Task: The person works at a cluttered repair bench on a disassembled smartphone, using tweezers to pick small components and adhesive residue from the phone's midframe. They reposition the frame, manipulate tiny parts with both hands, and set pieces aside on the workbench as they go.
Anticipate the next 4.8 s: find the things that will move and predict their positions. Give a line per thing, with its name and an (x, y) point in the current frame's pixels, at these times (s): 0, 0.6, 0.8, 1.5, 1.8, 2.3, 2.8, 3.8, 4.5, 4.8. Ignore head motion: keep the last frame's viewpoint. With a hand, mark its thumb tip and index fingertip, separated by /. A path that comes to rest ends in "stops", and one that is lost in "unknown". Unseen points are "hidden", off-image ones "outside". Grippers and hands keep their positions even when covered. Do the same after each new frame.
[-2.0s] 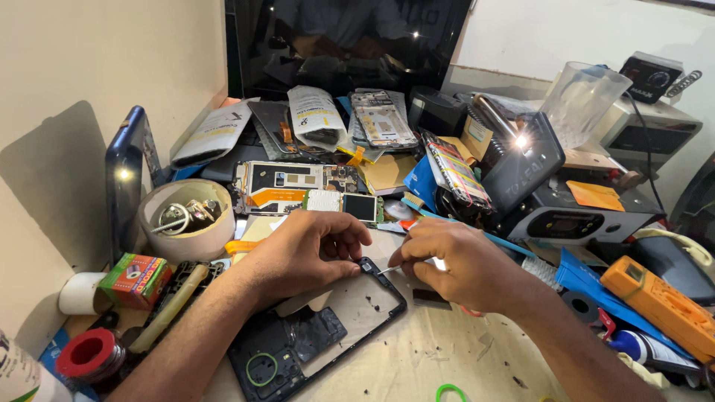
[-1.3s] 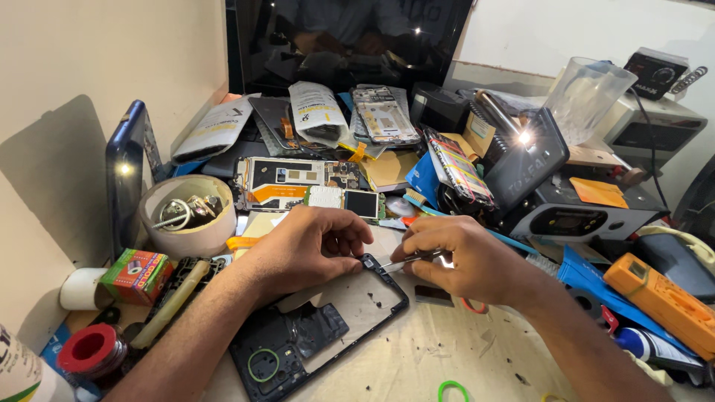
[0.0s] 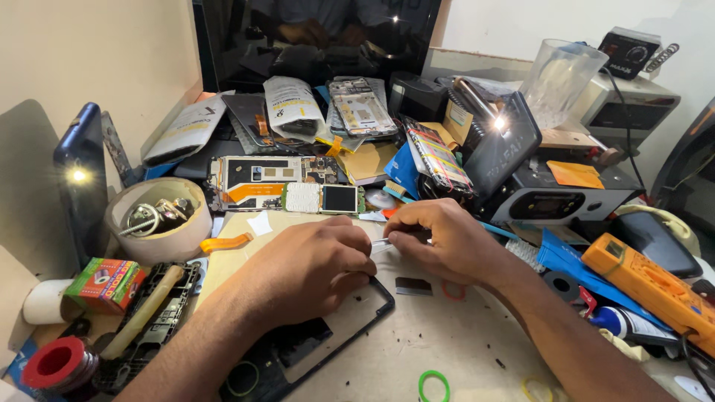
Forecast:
metal tweezers: (404, 239) (406, 248) (403, 251) (397, 257) (399, 258) (398, 263) (399, 265) (395, 257) stops
left hand: (357, 286)/(364, 280) (352, 272)/(358, 269) (351, 266)/(356, 262) (358, 258)/(356, 253) stops
right hand: (392, 240)/(390, 235) (398, 263)/(392, 256) (388, 268)/(383, 252) (387, 269)/(377, 259) (393, 267)/(384, 264) (394, 277)/(381, 266) (390, 282)/(380, 269) (386, 276)/(374, 267) (385, 276)/(373, 264) (393, 270)/(382, 263)

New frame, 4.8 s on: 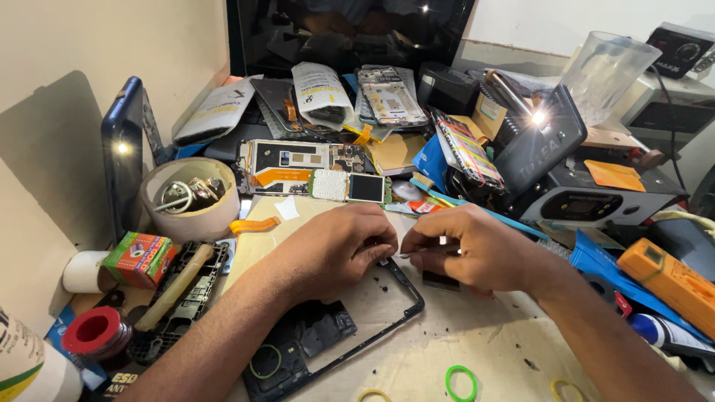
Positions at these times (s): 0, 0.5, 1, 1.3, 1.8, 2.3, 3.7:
black phone midframe: (333, 324) (334, 324) (333, 321) (333, 323) (333, 323) (334, 323) (340, 302)
metal tweezers: (431, 251) (436, 251) (434, 247) (429, 250) (429, 248) (434, 242) (430, 228)
left hand: (387, 254)/(384, 249) (389, 256)/(387, 252) (385, 259)/(383, 250) (394, 265)/(384, 250) (386, 262)/(376, 253) (388, 236)/(372, 232) (391, 225)/(396, 227)
right hand: (425, 265)/(413, 258) (418, 264)/(413, 261) (416, 261)/(415, 250) (406, 263)/(404, 249) (406, 261)/(403, 249) (413, 258)/(413, 248) (406, 252)/(396, 232)

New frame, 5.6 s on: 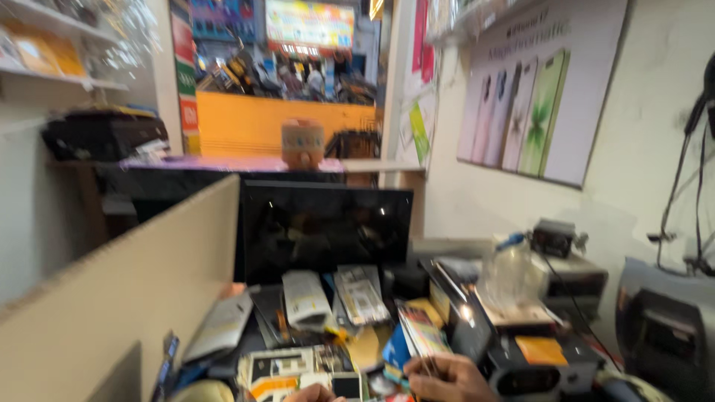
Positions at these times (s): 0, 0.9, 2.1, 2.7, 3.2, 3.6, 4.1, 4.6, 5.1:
black phone midframe: hidden (343, 364) (359, 378) (361, 377) (357, 369) (360, 377) stops
metal tweezers: (430, 370) outside outside outside outside outside outside outside outside
right hand: (410, 381)/(406, 374) outside outside outside outside outside outside outside outside

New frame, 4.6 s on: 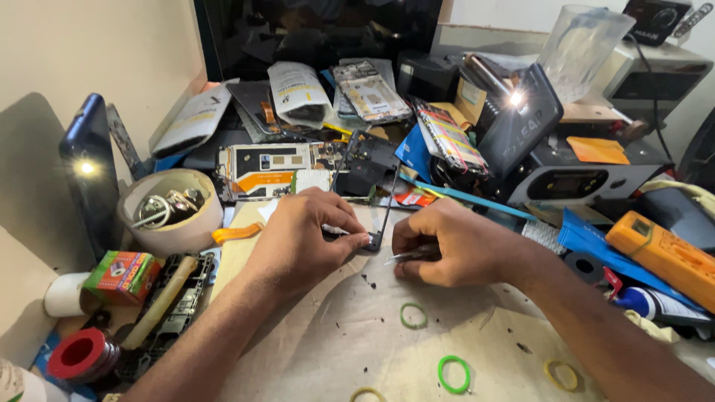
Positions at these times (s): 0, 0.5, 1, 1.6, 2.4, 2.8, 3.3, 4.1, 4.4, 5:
metal tweezers: (414, 255) (413, 235) (409, 241) stops
left hand: (361, 240)/(360, 233) (350, 240)/(362, 197) (354, 242)/(362, 196) (350, 241)/(358, 207) (353, 241)/(357, 215) (354, 242)/(357, 214) (354, 241)/(358, 213) (355, 243)/(366, 210) stops
right hand: (404, 274)/(407, 260) (415, 246)/(402, 235) (407, 252)/(395, 243) (404, 250)/(390, 237) (406, 251)/(393, 242) (409, 250)/(393, 243) (406, 250)/(392, 241) (401, 248)/(393, 240) stops

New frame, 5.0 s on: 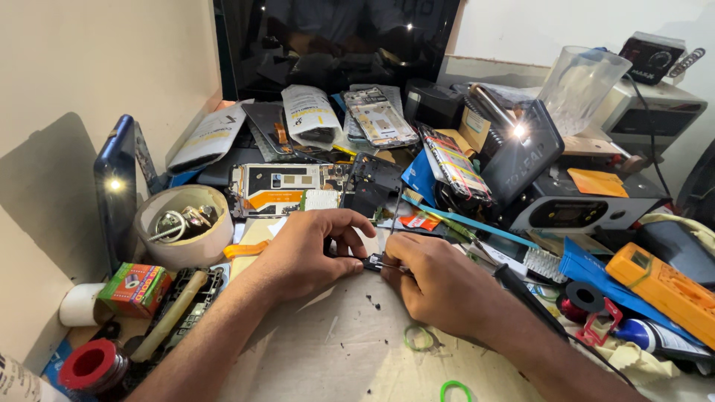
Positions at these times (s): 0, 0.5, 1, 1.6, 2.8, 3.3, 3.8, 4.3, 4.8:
black phone midframe: (369, 208) (370, 203) (368, 204) (373, 203) (359, 193) stops
metal tweezers: (408, 270) (411, 263) (406, 270) (407, 270) (407, 248) (404, 253) (407, 256) stops
left hand: (359, 268)/(370, 238) (358, 264)/(369, 232) (355, 268)/(369, 239) (354, 268)/(370, 238) (355, 254)/(360, 228) (353, 255)/(360, 232) stops
right hand: (400, 278)/(395, 269) (394, 268)/(399, 264) (397, 274)/(394, 270) (398, 275)/(389, 270) (388, 254)/(387, 239) (389, 264)/(392, 245) (390, 264)/(391, 246) (392, 264)/(392, 247) (397, 265)/(393, 249)

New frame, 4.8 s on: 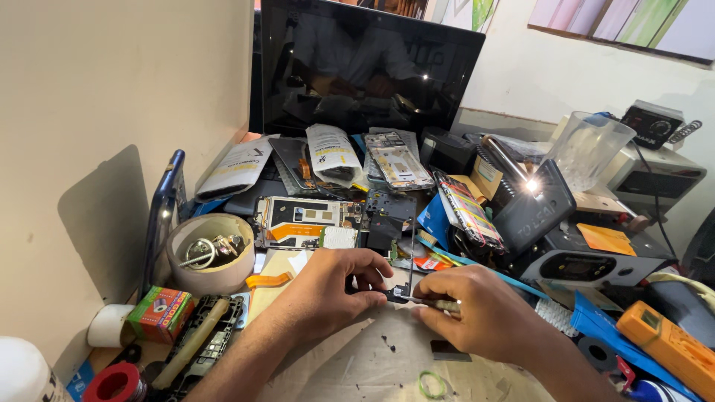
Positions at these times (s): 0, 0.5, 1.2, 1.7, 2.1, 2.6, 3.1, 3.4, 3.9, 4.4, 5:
black phone midframe: (388, 240) (372, 231) (356, 228) (352, 229) (365, 230) stops
metal tweezers: (436, 304) (446, 284) (437, 287) (436, 286) (434, 287) (431, 299) (401, 291) (351, 303) (330, 323) (304, 339) (303, 339)
left hand: (379, 301)/(384, 279) (391, 290)/(392, 263) (389, 291)/(385, 258) (393, 299)/(386, 258) (388, 299)/(387, 267) (399, 306)/(391, 294) (374, 245)/(377, 245) (359, 230)/(366, 238) (372, 251)/(379, 258) (353, 261)/(363, 270) (355, 263)/(365, 276)
right hand: (422, 311)/(418, 295) (422, 289)/(425, 271) (419, 293)/(420, 281) (418, 287)/(423, 276) (422, 291)/(428, 280) (421, 309)/(419, 287) (431, 319)/(419, 310) (452, 374)/(456, 355) (462, 381)/(472, 364) outside outside

